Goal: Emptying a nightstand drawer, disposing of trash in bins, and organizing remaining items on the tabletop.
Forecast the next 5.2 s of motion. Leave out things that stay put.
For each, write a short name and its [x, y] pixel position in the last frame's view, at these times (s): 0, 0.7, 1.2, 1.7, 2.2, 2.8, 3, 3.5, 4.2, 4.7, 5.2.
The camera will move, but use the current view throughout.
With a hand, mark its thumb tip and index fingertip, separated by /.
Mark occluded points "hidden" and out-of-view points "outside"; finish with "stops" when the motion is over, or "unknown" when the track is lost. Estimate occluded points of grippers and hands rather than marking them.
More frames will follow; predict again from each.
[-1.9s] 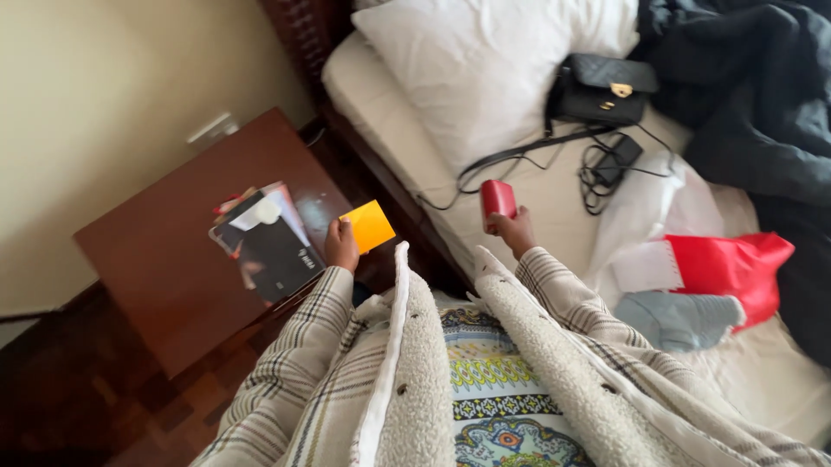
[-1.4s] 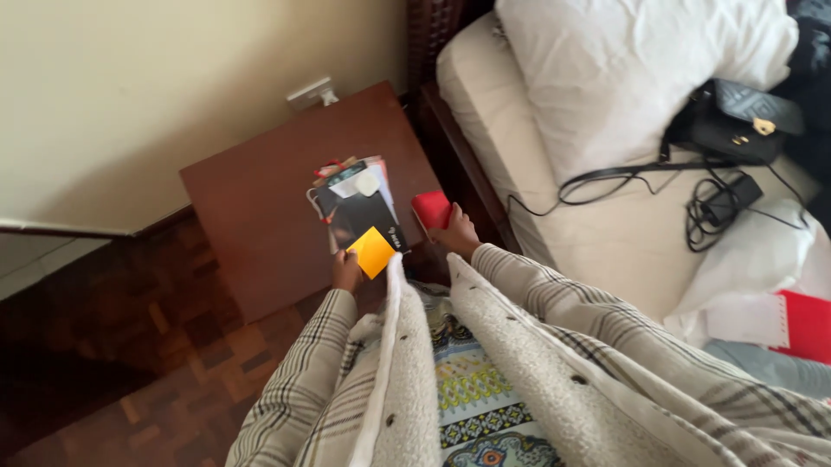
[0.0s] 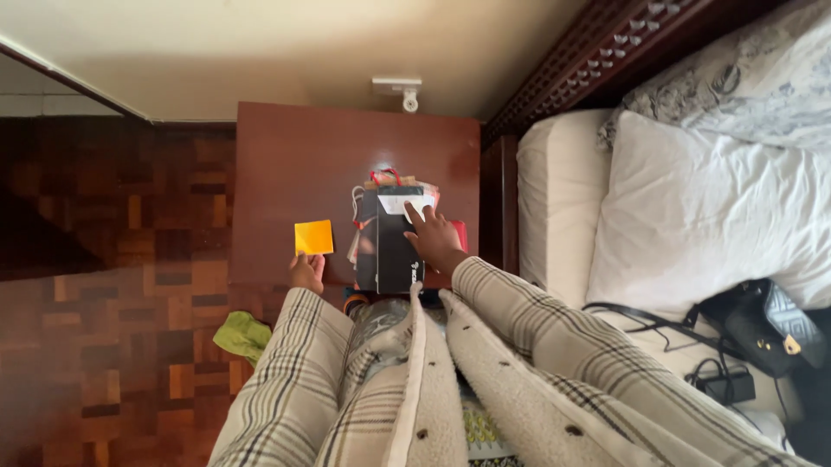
orange sticky note pad: [313, 237] [247, 221] stops
small white earbud case: [418, 205] [317, 245] [309, 233] [298, 222] [299, 229] hidden hidden hidden hidden hidden hidden
black envelope with white flap: [399, 241] [399, 241] [399, 241] [391, 229] [380, 234] [291, 206] [276, 209] [267, 205] [269, 214] [295, 213] [280, 205]
white paper receipt: hidden [396, 205] [396, 205] [396, 205] [396, 205] [391, 213] [390, 203] [377, 212] [285, 177] stops
left hand: [297, 246]/[307, 240] [316, 248]/[323, 248] [307, 235]/[307, 239] [314, 233]/[301, 229] [378, 245]/[369, 257] [291, 210]/[293, 199] [275, 213]/[276, 200] [267, 207]/[266, 195] [269, 216]/[270, 206] [298, 216]/[305, 208] [286, 208]/[291, 195]
right hand: [406, 236]/[404, 203] [317, 256]/[323, 231] [366, 267]/[381, 246] [393, 268]/[428, 259] [391, 267]/[388, 269] [386, 249]/[415, 225] [387, 238]/[416, 211] [400, 233]/[416, 224] [390, 263]/[435, 257] [404, 268]/[423, 271] [384, 268]/[408, 269]

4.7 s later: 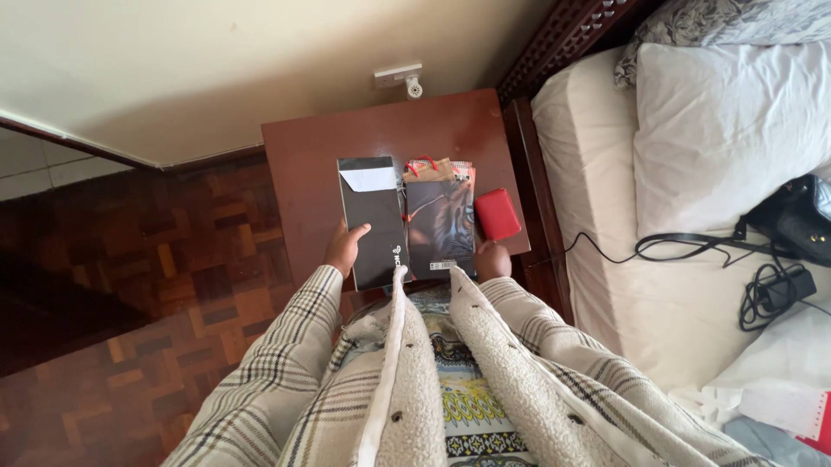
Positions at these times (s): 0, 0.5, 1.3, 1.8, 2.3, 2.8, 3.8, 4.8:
black envelope with white flap: [373, 222] [360, 217] [410, 208] [350, 218] [328, 173] stops
dark tiger-cover notebook: [440, 230] [445, 229] [460, 207] [478, 204] [392, 218] [329, 236] [339, 230] [371, 218]
red and white shorthand notebook: [464, 171] [464, 171] [464, 171] [464, 171] [464, 171] [431, 199] [441, 188] [477, 196]
small brown gift bag with red handles: [430, 171] [430, 171] [430, 171] [430, 171] [430, 171] [430, 171] [403, 189] [395, 168]
left hand: [366, 226]/[367, 216] [354, 221]/[352, 207] [396, 209]/[392, 196] [345, 212]/[332, 198] [379, 224]/[368, 210] [318, 247]/[303, 236] [327, 239]/[312, 225] [358, 216]/[339, 209]
right hand: [465, 252]/[482, 252] [450, 257]/[468, 253] [465, 231]/[460, 231] [496, 229]/[493, 233] [429, 246]/[429, 255] [418, 213]/[453, 176] [434, 235]/[457, 233] [489, 244]/[493, 230]

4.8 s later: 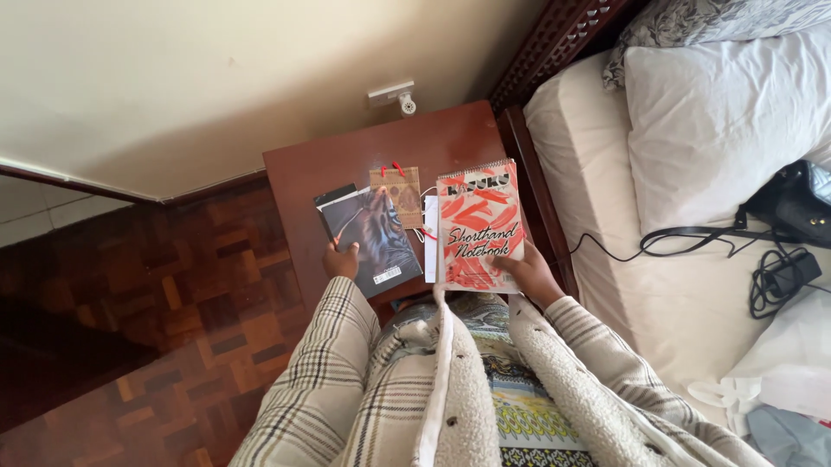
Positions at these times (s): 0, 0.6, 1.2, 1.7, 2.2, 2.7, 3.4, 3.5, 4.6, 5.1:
dark tiger-cover notebook: [371, 241] [332, 243] [332, 243] [332, 243] [332, 243] [368, 246] [325, 241] [324, 239] hidden hidden
red and white shorthand notebook: [480, 227] [412, 221] [391, 235] [406, 231] [422, 256] [450, 240] [376, 242] [375, 240] [367, 252] [405, 232]
left hand: [358, 239]/[338, 234] [394, 216]/[402, 205] [363, 223]/[375, 203] [378, 225]/[374, 205] [387, 251]/[381, 250] [356, 266]/[346, 259] [353, 272]/[354, 264] [355, 271]/[349, 259] [341, 250]/[334, 247] [376, 222]/[366, 215]
right hand: [491, 260]/[494, 244] [430, 264]/[454, 218] [426, 247]/[404, 210] [455, 212]/[431, 189] [434, 249]/[431, 236] [465, 235]/[461, 221] [386, 235]/[389, 217] [385, 234]/[389, 215] [385, 252]/[385, 232] [433, 225]/[427, 218]

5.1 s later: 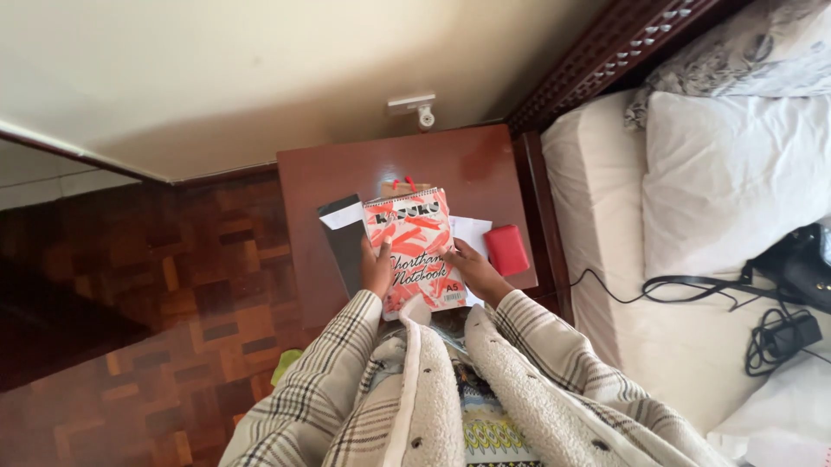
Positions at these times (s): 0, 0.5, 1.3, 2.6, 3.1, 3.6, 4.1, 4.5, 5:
red and white shorthand notebook: [414, 253] [505, 184] [487, 163] stops
folded white and cream papers: [471, 237] [471, 237] [471, 237] [471, 237] [471, 237] [471, 237] [461, 262] [461, 273] [482, 260]
left hand: [386, 239]/[377, 230] [470, 201]/[470, 202] [460, 181]/[451, 176] [459, 213]/[450, 187] [432, 283]/[434, 266] [426, 292]/[421, 274] [435, 292]/[432, 289] [438, 268]/[445, 281] [464, 269]/[473, 256]
right hand: [443, 251]/[438, 242] [530, 187]/[525, 180] [502, 169]/[506, 162] [498, 214]/[501, 179] [456, 296]/[461, 273] [451, 286]/[493, 275] [472, 287]/[475, 286] [496, 296]/[488, 295] [513, 290]/[506, 282]

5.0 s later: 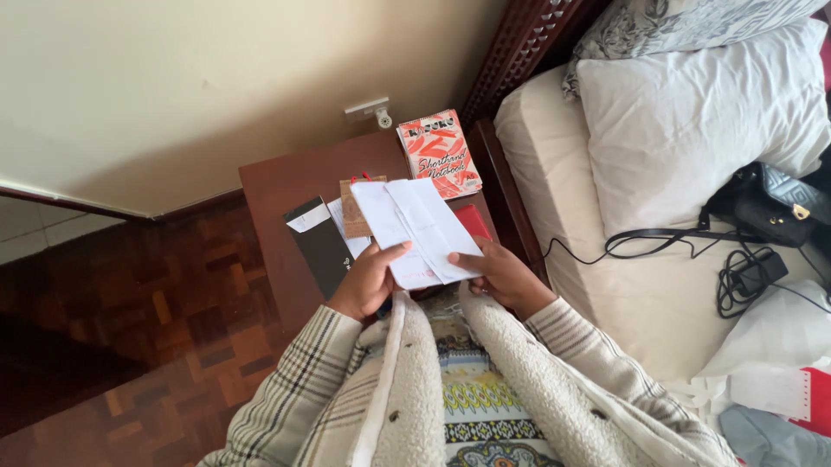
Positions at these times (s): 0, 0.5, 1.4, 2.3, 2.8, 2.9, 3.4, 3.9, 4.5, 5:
black envelope with white flap: [319, 246] [319, 246] [319, 246] [319, 246] [319, 246] [319, 246] [319, 246] [314, 245] [318, 222] [436, 173]
folded white and cream papers: [418, 233] [416, 199] [465, 216] [433, 160] [426, 156] [427, 154] [425, 140] [432, 148] stops
left hand: [405, 245]/[416, 234] [404, 200]/[422, 195] [421, 224]/[412, 215] [370, 271]/[357, 261] [367, 256]/[351, 246] [367, 258]/[353, 247] [361, 257]/[347, 251] [337, 274]/[326, 286] [322, 264]/[316, 257] [423, 237]/[411, 224]
right hand: [453, 259]/[450, 254] [475, 240]/[471, 235] [507, 229]/[499, 227] [438, 194]/[439, 192] [429, 197]/[426, 194] [430, 195]/[428, 192] [430, 176]/[430, 182] [419, 216]/[424, 219] [383, 237]/[377, 245] [450, 189]/[446, 181]

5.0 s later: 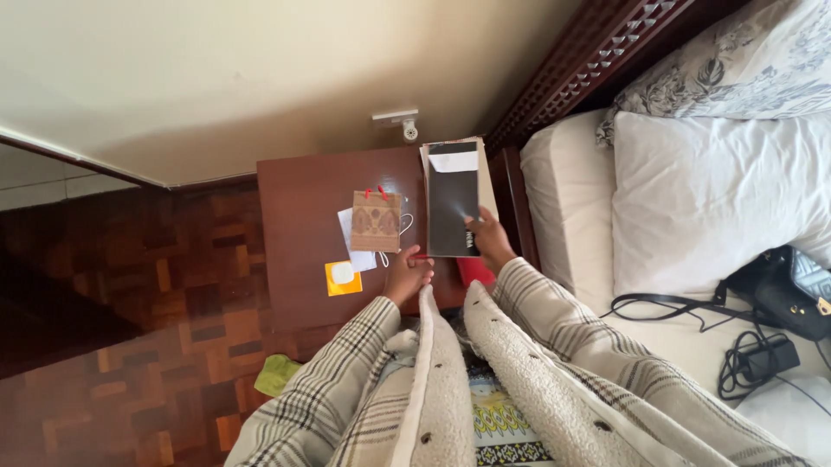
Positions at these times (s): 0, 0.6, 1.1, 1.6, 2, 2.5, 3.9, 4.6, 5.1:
black envelope with white flap: [454, 200] [468, 182] [470, 181] [482, 180] [485, 183] [481, 175] [457, 163] stops
small brown gift bag with red handles: [375, 222] [375, 222] [375, 222] [375, 222] [375, 222] [375, 222] [375, 222] [385, 217] [478, 189]
folded white and cream papers: [486, 182] [486, 182] [486, 182] [486, 182] [457, 181] [451, 172] [438, 179] stops
left hand: [430, 261]/[420, 245] [409, 277]/[394, 265] [406, 277]/[391, 266] [436, 265]/[425, 248] [458, 226]/[440, 207] [460, 231]/[433, 210] [377, 282]/[372, 265] [334, 293]/[328, 278] [382, 267]/[377, 257]
right hand: [466, 218]/[463, 209] [480, 193]/[479, 184] [483, 210]/[501, 193] [478, 229]/[519, 207] [488, 207]/[512, 200] [484, 209]/[508, 198] [419, 261]/[426, 237] [400, 233]/[399, 230] [475, 222]/[478, 220]

